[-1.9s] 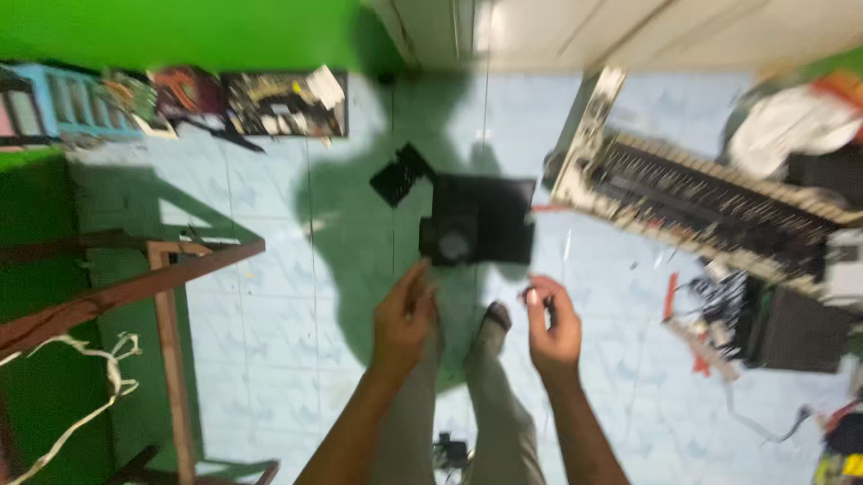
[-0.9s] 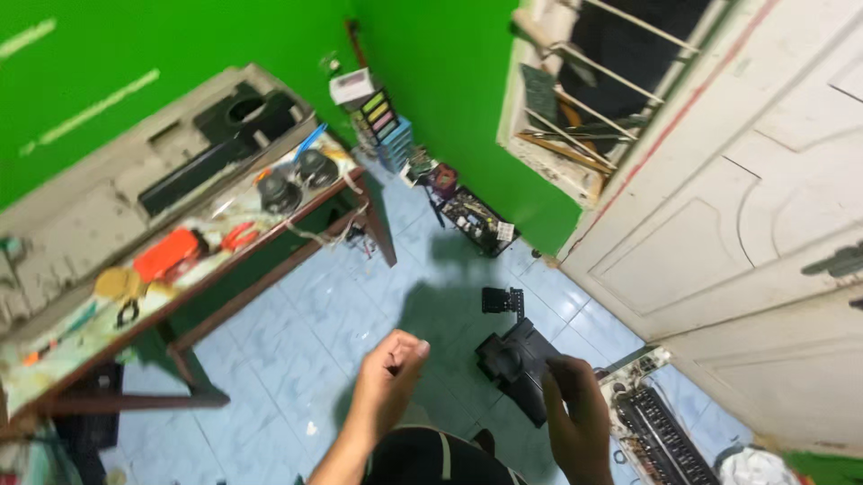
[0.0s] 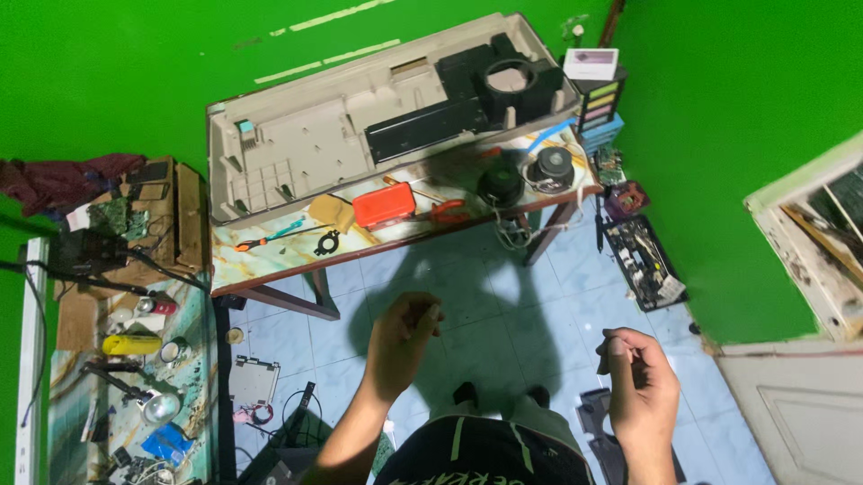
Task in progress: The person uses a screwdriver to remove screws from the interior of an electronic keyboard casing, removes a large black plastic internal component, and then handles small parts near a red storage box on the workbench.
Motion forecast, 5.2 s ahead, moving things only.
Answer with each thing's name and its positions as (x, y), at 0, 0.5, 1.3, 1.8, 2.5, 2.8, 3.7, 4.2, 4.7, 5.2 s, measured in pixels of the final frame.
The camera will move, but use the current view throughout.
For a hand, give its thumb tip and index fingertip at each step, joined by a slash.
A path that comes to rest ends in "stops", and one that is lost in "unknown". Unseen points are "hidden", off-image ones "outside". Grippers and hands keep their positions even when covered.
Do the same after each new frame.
left hand: (434, 314)/(437, 308) (435, 246)/(438, 239) (474, 129)/(478, 122) (495, 82)/(479, 75) (500, 98)/(478, 102) (498, 104)/(476, 106) (496, 103)/(475, 100) (498, 100)/(480, 96) (495, 112)/(485, 123) (461, 100)/(449, 90)
right hand: (614, 347)/(610, 338) (594, 235)/(587, 229) (582, 108)/(579, 102) (550, 71)/(561, 54) (531, 77)/(547, 58) (530, 81)/(556, 62) (529, 86)/(553, 78) (532, 85)/(553, 77) (532, 87)/(554, 68) (513, 73)/(524, 62)

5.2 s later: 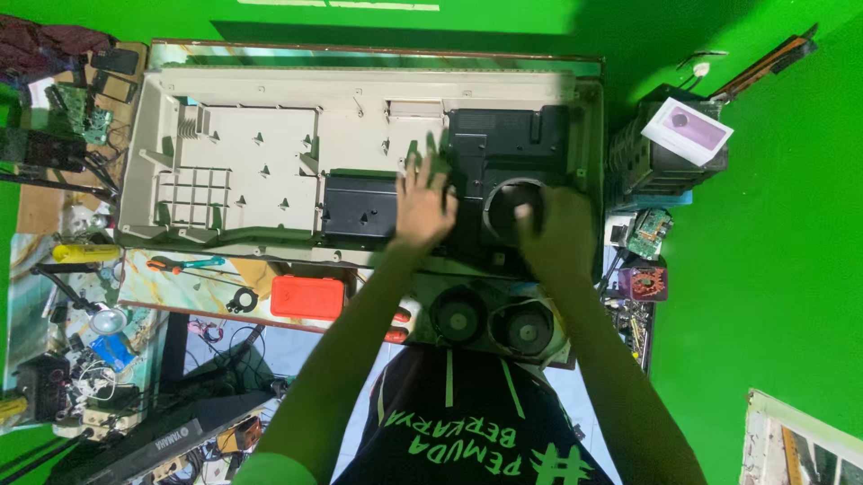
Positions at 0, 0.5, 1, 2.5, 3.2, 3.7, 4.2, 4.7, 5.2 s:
left hand: (449, 196)/(443, 169) (397, 174)/(397, 176) (401, 174)/(398, 181) (411, 172)/(409, 165) (455, 226)/(451, 223) (494, 331)/(500, 315) outside (474, 478)/(478, 469) (165, 403)/(168, 408)
right hand: (517, 214)/(547, 194) (473, 228)/(494, 232) (474, 217)/(492, 226) (477, 203)/(490, 219) (556, 292)/(557, 291) (654, 444)/(673, 449) outside outside (372, 462)/(372, 467)

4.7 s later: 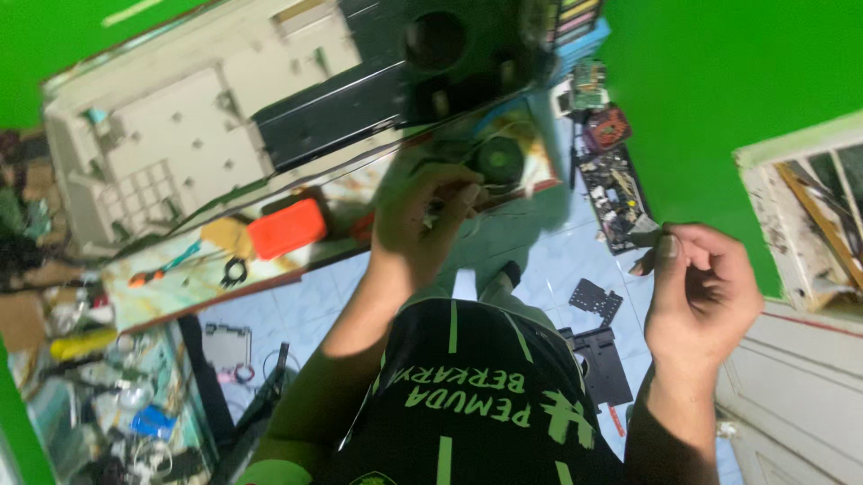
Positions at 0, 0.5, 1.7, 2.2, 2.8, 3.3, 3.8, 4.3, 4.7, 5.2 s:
orange and black screwdriver: (159, 272) (159, 272) (159, 272) (159, 272) (145, 268) (234, 259) (425, 236) (460, 168) (473, 131) (462, 36)
left hand: (468, 197)/(469, 190) (163, 300)/(170, 306) (119, 316)/(142, 321) (224, 278)/(227, 267) (123, 288)/(113, 276) (197, 273)/(185, 262) (346, 245)/(336, 216) (376, 167)/(379, 148) (369, 128)/(369, 110) (379, 84)/(379, 72)
right hand: (670, 248)/(674, 244) (371, 233)/(375, 245) (142, 284)/(152, 273) (230, 270)/(233, 258) (184, 280)/(177, 267) (243, 270)/(249, 251) (379, 241)/(377, 226) (392, 166)/(391, 152) (398, 136)/(397, 123) (405, 47)/(406, 43)

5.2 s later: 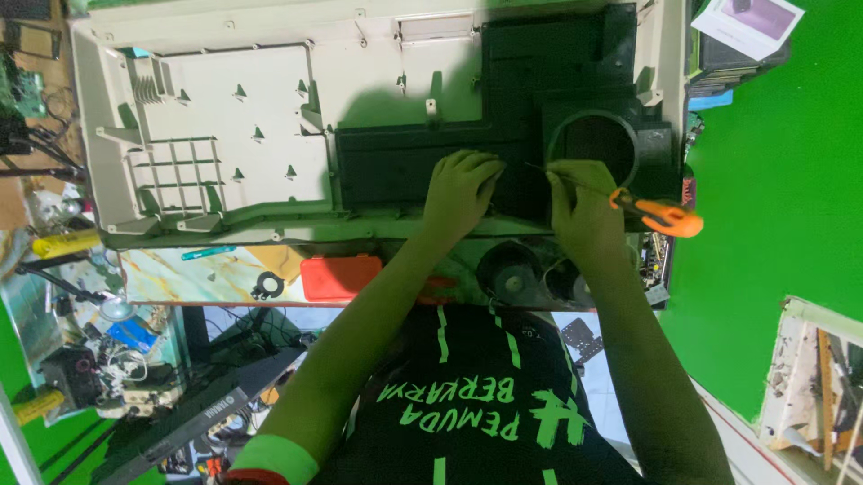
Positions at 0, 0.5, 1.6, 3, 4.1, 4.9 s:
orange and black screwdriver: (627, 203) (608, 153) (597, 115) (562, 84) (597, 88) (575, 113)
left hand: (496, 174)/(501, 160) (521, 134)/(521, 102) (513, 131)/(517, 99) (559, 105)/(562, 88) (572, 110)/(568, 78) (560, 128)/(556, 105)
right hand: (553, 176)/(555, 172) (548, 132)/(549, 125) (538, 116)/(539, 109) (572, 88)/(577, 41) (597, 79)/(600, 43) (583, 115)/(607, 71)

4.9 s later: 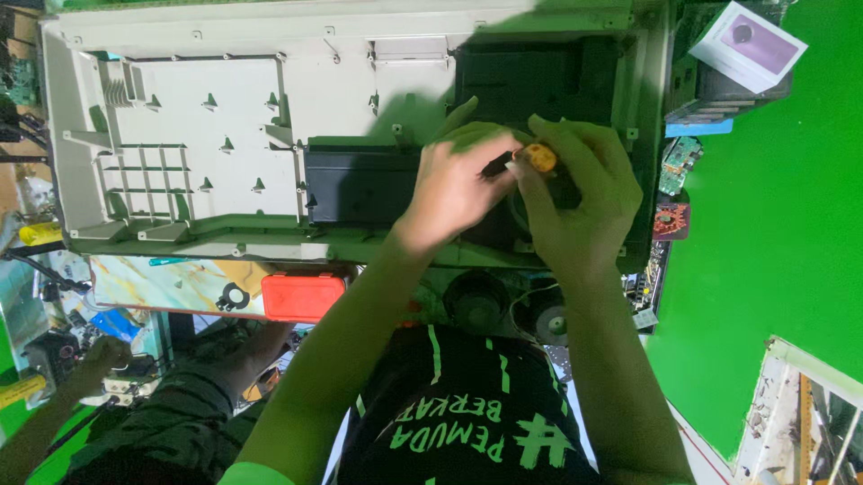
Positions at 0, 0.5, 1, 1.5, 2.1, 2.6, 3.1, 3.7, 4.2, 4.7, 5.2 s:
orange and black screwdriver: (527, 159) (526, 148) (519, 135) (535, 136) (547, 133) (545, 141) (526, 126) (541, 131) (519, 122) (533, 117) (575, 124)
left hand: (516, 171)/(513, 146) (519, 172)/(522, 148) (514, 158)/(524, 142) (512, 159)/(513, 128) (507, 161)/(521, 155) (512, 161)/(518, 154) (489, 147)/(510, 145) (490, 152)/(511, 138) (490, 147)/(500, 133) (474, 157)/(489, 148) (492, 189)/(498, 154)
right hand: (523, 170)/(545, 129) (529, 153)/(539, 117) (528, 149)/(520, 92) (522, 141)/(540, 80) (533, 150)/(551, 96) (527, 141)/(557, 106) (509, 160)/(537, 92) (520, 142)/(548, 102) (563, 149)/(565, 94) (506, 164)/(514, 143) (514, 180)/(517, 166)

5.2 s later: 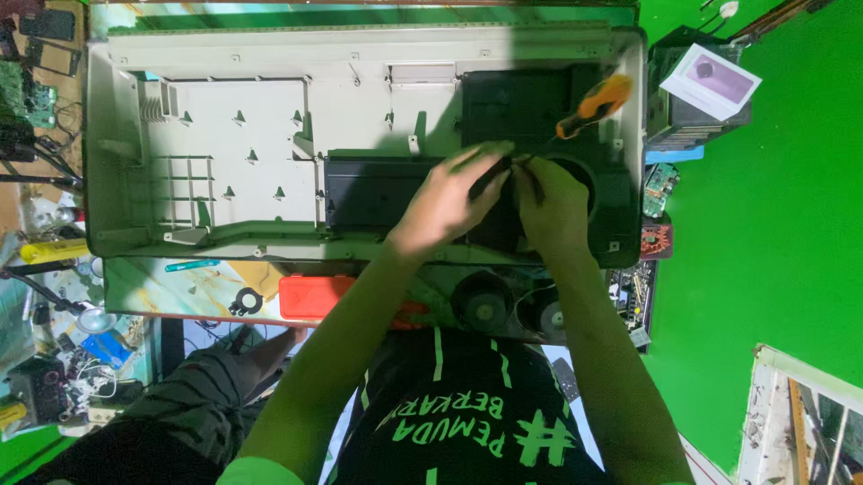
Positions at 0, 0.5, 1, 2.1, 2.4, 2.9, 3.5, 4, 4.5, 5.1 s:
orange and black screwdriver: (572, 124) (638, 158) (580, 107) (523, 166) (503, 208) (479, 212) (476, 207) (489, 192) (453, 197) (336, 236)
left hand: (504, 178)/(509, 147) (499, 221)/(506, 210) (480, 192)/(469, 213) (514, 201)/(505, 168) (497, 227)/(493, 188) (511, 243)/(511, 186) (512, 245)/(514, 241) (524, 252)/(521, 242) (475, 261)/(473, 246) (317, 326)/(309, 285)
right hand: (521, 174)/(523, 162) (542, 201)/(543, 191) (585, 193)/(594, 200) (587, 178)/(603, 172) (532, 229)/(526, 212) (512, 259)/(515, 233) (512, 256)/(509, 240) (520, 255)/(520, 234) (490, 251)/(499, 234) (378, 291)/(382, 277)

